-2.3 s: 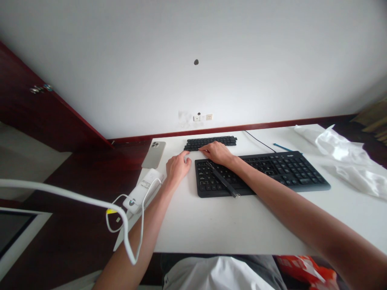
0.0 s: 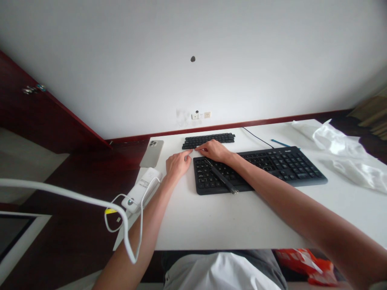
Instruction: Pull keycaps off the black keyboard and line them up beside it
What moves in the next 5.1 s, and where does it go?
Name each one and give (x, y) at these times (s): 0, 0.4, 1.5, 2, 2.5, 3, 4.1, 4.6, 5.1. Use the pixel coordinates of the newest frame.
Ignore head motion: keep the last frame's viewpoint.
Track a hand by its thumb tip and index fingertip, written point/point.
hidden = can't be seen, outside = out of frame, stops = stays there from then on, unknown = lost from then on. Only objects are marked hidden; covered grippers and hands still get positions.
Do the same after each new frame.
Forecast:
black wire keycap puller: (222, 178) (222, 178) (222, 178) (222, 178) (221, 171) (255, 156) (254, 156) (246, 154) (242, 156)
left hand: (187, 156)/(192, 150) (188, 156)/(192, 150) (188, 156)/(190, 152) (187, 156)/(189, 153) (193, 155)/(196, 151) (202, 152)/(206, 153) (230, 195)/(224, 176) (231, 194)/(224, 176) (230, 194)/(220, 177)
right hand: (201, 150)/(195, 150) (201, 150)/(196, 149) (203, 149)/(198, 148) (208, 152)/(209, 152) (230, 177)/(222, 167) (263, 154)/(259, 148) (256, 148)/(254, 141) (247, 153)/(248, 147) (244, 155)/(244, 148)

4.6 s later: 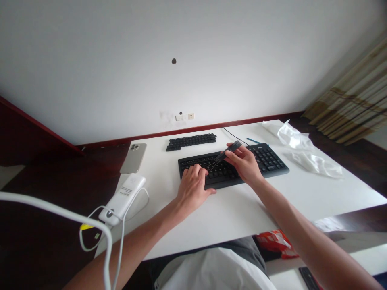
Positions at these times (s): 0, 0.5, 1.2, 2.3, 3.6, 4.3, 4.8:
black wire keycap puller: (226, 153) (223, 155) (221, 156) (220, 162) (219, 164) (216, 164) (222, 165)
left hand: (215, 191)/(207, 175) (214, 191)/(204, 176) (214, 191)/(205, 179) (212, 189)/(202, 176) (206, 178)/(205, 176) stops
right hand: (227, 152)/(227, 146) (224, 154)/(224, 147) (220, 156)/(221, 150) (211, 172)/(206, 173) (210, 176)/(206, 174) (208, 175)/(204, 176) (214, 173)/(210, 174)

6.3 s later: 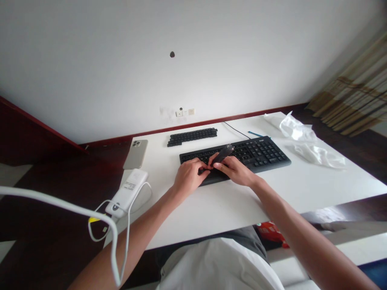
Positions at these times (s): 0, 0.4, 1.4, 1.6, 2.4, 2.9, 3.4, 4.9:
black wire keycap puller: (222, 155) (223, 154) (225, 129) (226, 129) (223, 131) (223, 131) (222, 130) (219, 134)
left hand: (208, 171)/(209, 169) (208, 173)/(209, 168) (209, 172)/(210, 170) (209, 172)/(210, 171) (206, 165)/(209, 166) (207, 165)/(209, 167) (209, 170)/(211, 168) (187, 146)/(188, 144)
right hand: (215, 165)/(208, 167) (216, 163)/(209, 164) (218, 133)/(214, 137) (218, 133)/(214, 137) (217, 134)/(214, 139) (216, 135)/(214, 141) (215, 136)/(214, 141) (213, 141)/(213, 146)

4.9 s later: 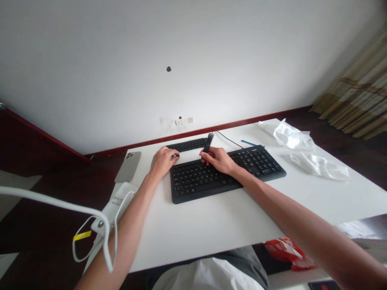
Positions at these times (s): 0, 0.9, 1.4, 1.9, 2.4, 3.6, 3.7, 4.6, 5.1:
left hand: (178, 157)/(179, 155) (177, 156)/(177, 154) (177, 156)/(178, 153) (176, 156)/(177, 155) (176, 156)/(177, 153) (172, 156)/(167, 147) (172, 156)/(167, 147) (170, 156)/(166, 147) (168, 157)/(163, 145)

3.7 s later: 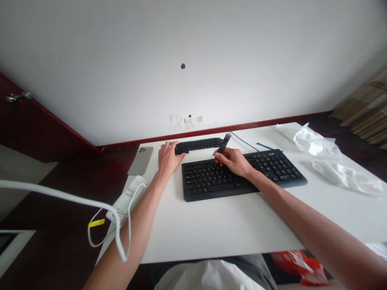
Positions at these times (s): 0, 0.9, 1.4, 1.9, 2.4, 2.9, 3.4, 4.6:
left hand: (184, 154)/(179, 144) (182, 154)/(178, 144) (179, 154)/(175, 142) (180, 154)/(177, 143) (180, 154)/(177, 143) (180, 154)/(177, 143) (180, 154)/(177, 142) (186, 155)/(189, 147)

